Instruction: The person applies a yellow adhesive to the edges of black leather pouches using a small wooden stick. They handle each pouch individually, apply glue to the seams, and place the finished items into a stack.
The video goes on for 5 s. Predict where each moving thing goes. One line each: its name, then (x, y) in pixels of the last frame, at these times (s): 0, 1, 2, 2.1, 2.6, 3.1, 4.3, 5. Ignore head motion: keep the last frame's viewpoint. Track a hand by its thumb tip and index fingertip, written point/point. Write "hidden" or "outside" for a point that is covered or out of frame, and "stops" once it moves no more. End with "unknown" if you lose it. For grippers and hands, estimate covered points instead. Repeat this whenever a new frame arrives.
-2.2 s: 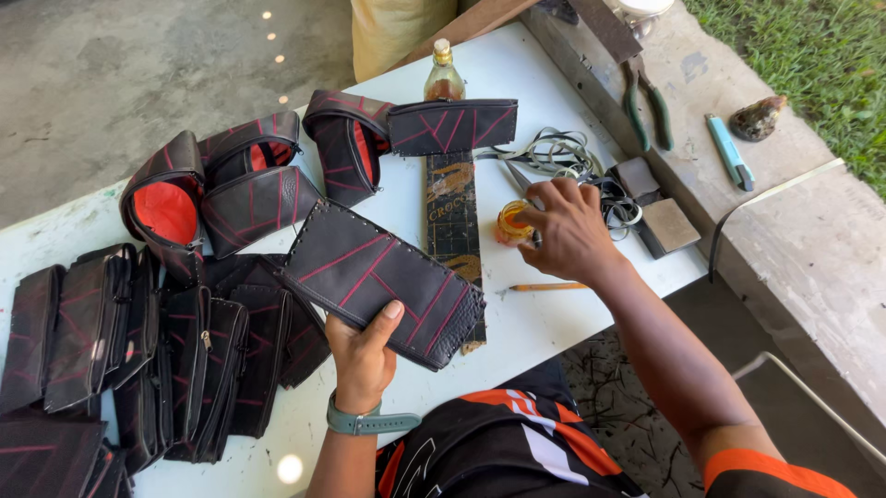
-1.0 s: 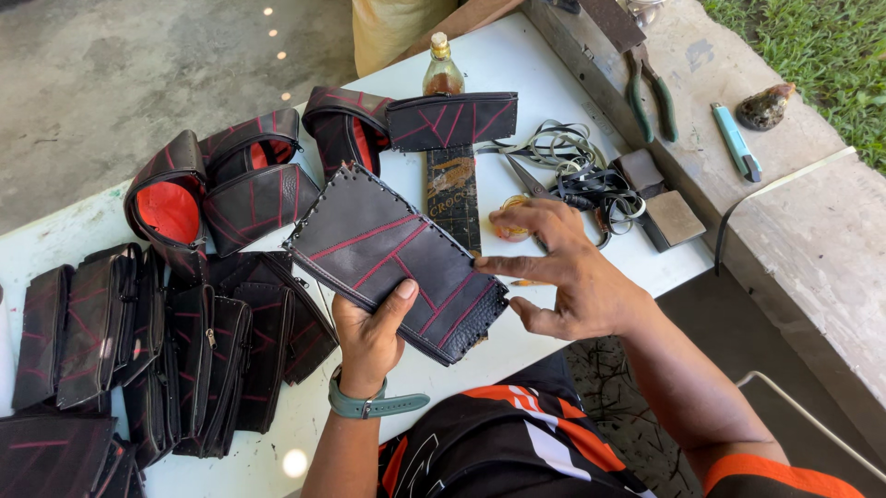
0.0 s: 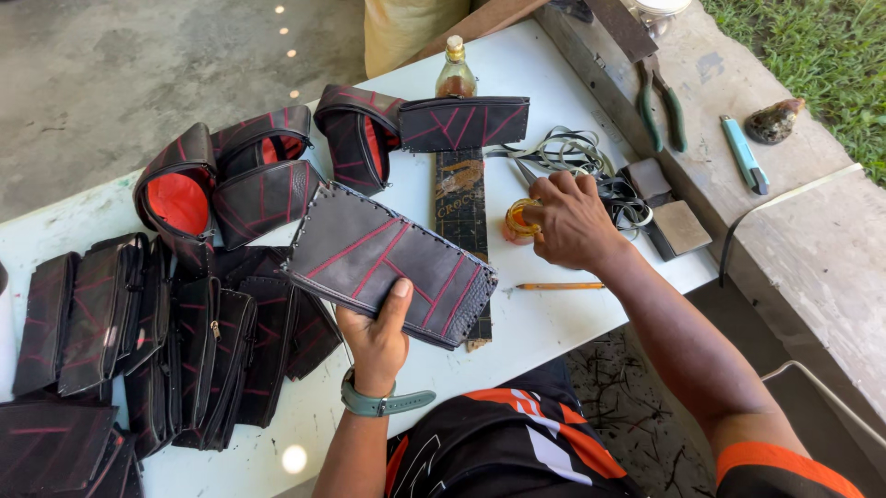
black leather pouch with red stitching: (390, 266) (373, 243) (371, 242) (370, 242) (400, 248) (372, 260) (419, 175) (478, 130)
left hand: (403, 285)/(389, 264) (387, 264)/(361, 245) (388, 259)/(365, 243) (388, 258)/(367, 241) (388, 251)/(392, 232) (383, 263)/(365, 244) (404, 176)/(401, 160) (474, 127)/(477, 118)
right hand: (541, 240)/(527, 222) (510, 323)/(483, 273) (511, 331)/(477, 298) (510, 337)/(470, 309) (498, 315)/(470, 290) (552, 232)/(553, 180) (589, 236)/(636, 170) (591, 228)/(638, 165)

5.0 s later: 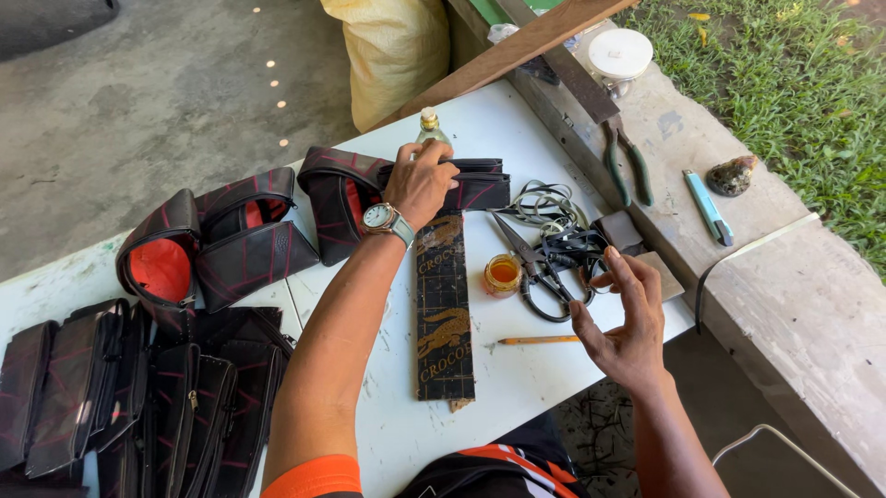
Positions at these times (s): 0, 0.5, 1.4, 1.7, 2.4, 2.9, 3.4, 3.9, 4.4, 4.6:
black leather pouch with red stitching: (454, 191) (451, 189) (430, 203) stops
black leather pouch with red stitching: (282, 411) (282, 411) (282, 411) (268, 380) (275, 381) (373, 423) (407, 441) (398, 442) (409, 400) (405, 400)
small wooden stick: (543, 339) (543, 339) (531, 342) (569, 303) (557, 277) (548, 258) (506, 349) (491, 359) (491, 344) (472, 348)
left hand: (453, 182)/(456, 173) (447, 184)/(454, 165) (278, 358)/(285, 336) (297, 372)/(305, 370) (268, 366)/(247, 366) (365, 368)/(371, 337) (421, 380)/(418, 343) (416, 386)/(413, 354) (402, 354)/(389, 348) (402, 356)/(387, 356)
right hand: (565, 293)/(606, 235) (562, 300)/(596, 241) (548, 347)/(536, 293) (586, 309)/(582, 263) (508, 249)/(464, 229) (563, 264)/(560, 207) (520, 362)/(524, 296) (518, 353)/(517, 319) (506, 363)/(524, 319) (486, 362)/(501, 324)

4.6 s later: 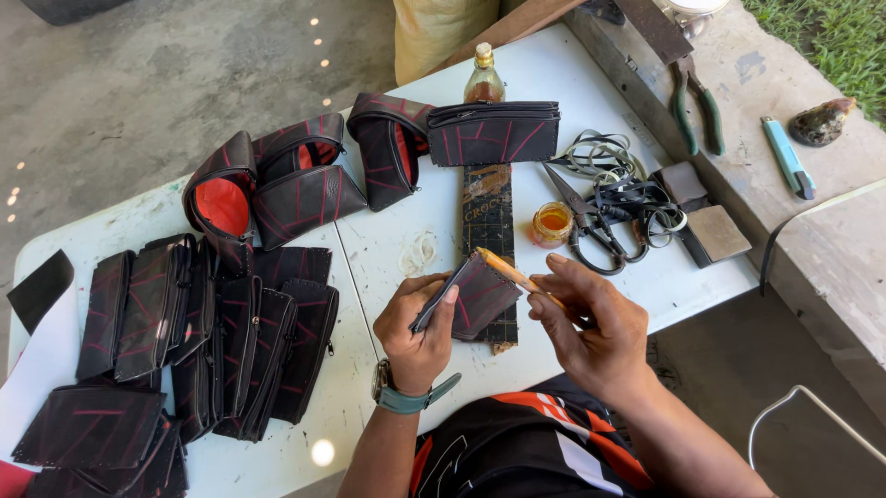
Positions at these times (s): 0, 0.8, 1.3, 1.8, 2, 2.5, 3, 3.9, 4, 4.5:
black leather pouch with red stitching: (471, 295) (467, 296) (465, 293) (450, 373) (451, 378) (450, 382) (439, 353) (442, 357) (441, 357) (438, 345)
small wooden stick: (523, 281) (524, 270) (503, 283) (550, 285) (523, 299) (529, 309) (538, 316) (544, 310) (538, 313) (534, 315)
left hand: (454, 287)/(439, 288) (451, 288)/(439, 287) (450, 284)/(438, 287) (445, 328)/(439, 295) (449, 335)/(444, 301) (454, 344)/(453, 313) (453, 344)/(454, 319) (455, 345)/(455, 319) (453, 345)/(452, 318) (449, 341)/(445, 319)
right hand: (536, 297)/(554, 256) (541, 284)/(557, 275) (515, 303)/(527, 273) (563, 297)/(576, 240) (545, 302)/(549, 252) (555, 303)/(558, 274) (566, 315)/(560, 288) (566, 307)/(565, 282) (564, 307)/(559, 282) (559, 320)/(551, 295)

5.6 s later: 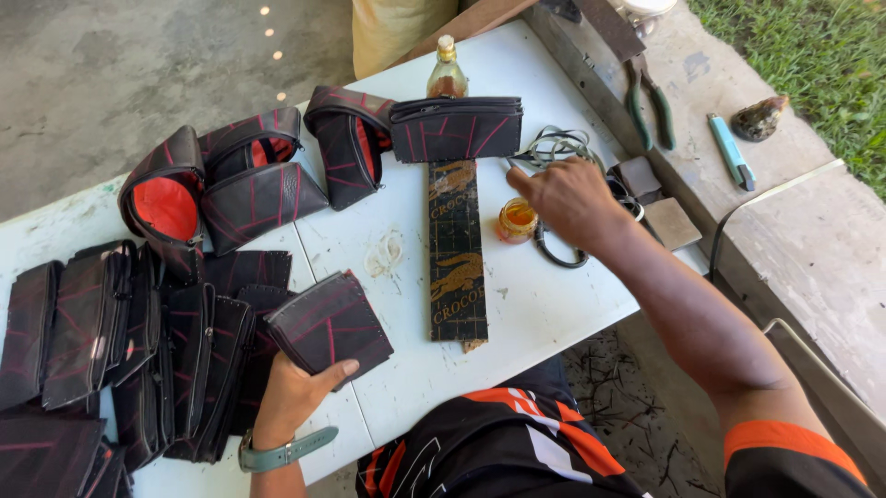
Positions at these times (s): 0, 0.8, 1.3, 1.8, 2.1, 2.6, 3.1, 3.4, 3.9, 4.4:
black leather pouch with red stitching: (330, 329) (398, 248) (415, 245) (410, 239) (393, 237) (385, 236) (380, 239) (383, 241) (372, 235) (395, 253)
small wooden stick: hidden (601, 184) (535, 264) (533, 276) (531, 290) (531, 298) (556, 311) (529, 298) (521, 321) (514, 284)
left hand: (354, 361)/(345, 334) (407, 278)/(403, 244) (430, 276)/(420, 242) (429, 278)/(419, 241) (423, 279)/(413, 239) (418, 284)/(409, 242) (416, 288)/(402, 245) (416, 292)/(403, 246) (408, 286)/(395, 247) (416, 288)/(410, 256)
right hand: (529, 191)/(517, 172) (620, 191)/(645, 144) (551, 274)/(580, 233) (552, 284)/(584, 260) (562, 299)/(576, 276) (556, 306)/(569, 281) (580, 300)/(563, 257) (547, 305)/(557, 272) (559, 305)/(547, 277) (529, 286)/(552, 268)

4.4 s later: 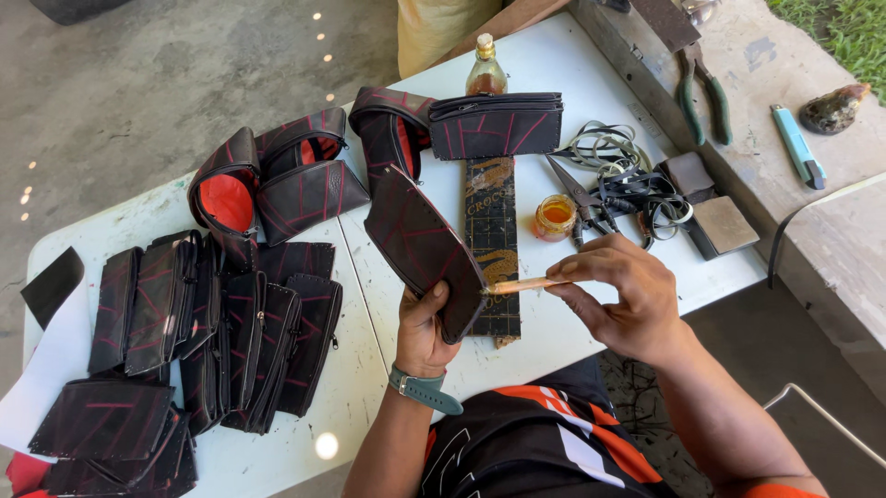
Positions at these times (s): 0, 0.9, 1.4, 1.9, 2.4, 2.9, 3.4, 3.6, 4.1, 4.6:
black leather pouch with red stitching: (425, 252) (411, 246) (410, 246) (420, 252) (440, 283) (376, 272) (390, 285) (406, 272) (478, 270) (474, 274)
small wooden stick: (534, 284) (536, 310) (537, 312) (530, 312) (548, 312) (593, 266) (599, 272) stops
left hand: (444, 286)/(440, 255) (438, 291)/(432, 252) (439, 291)/(433, 257) (440, 296)/(437, 261) (452, 337)/(461, 289) (404, 304)/(390, 278) (395, 288)/(384, 268) (409, 278)/(403, 266) (459, 285)/(466, 248) (464, 282)/(467, 256)
right hand: (551, 286)/(572, 269) (569, 312)/(569, 288) (574, 314)/(579, 273) (562, 317)/(572, 284) (555, 312)/(554, 271) (578, 270)/(590, 221) (546, 255)/(547, 222) (565, 254)/(563, 220) (562, 346)/(523, 248) (539, 337)/(504, 257)

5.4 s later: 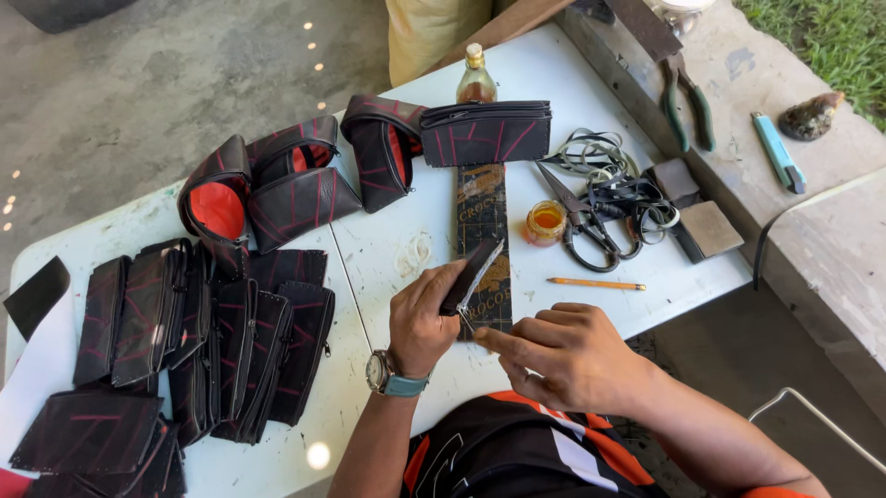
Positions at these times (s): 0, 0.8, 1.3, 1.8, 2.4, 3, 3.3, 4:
black leather pouch with red stitching: (472, 274) (472, 279) (472, 271) (456, 295) (399, 296) (464, 319) (466, 321) (466, 312)
left hand: (455, 289)/(457, 250) (456, 289)/(456, 258) (457, 290)/(459, 254) (452, 293)/(441, 275) (401, 303)/(378, 267) (463, 307)/(468, 259) (465, 310)/(471, 262) (457, 307)/(473, 271)
right hand: (502, 343)/(471, 310) (546, 263)/(533, 214) (515, 341)/(473, 310) (556, 255)/(541, 220) (546, 252)/(547, 223) (561, 318)/(529, 253) (551, 310)/(523, 254) (532, 296)/(506, 250)

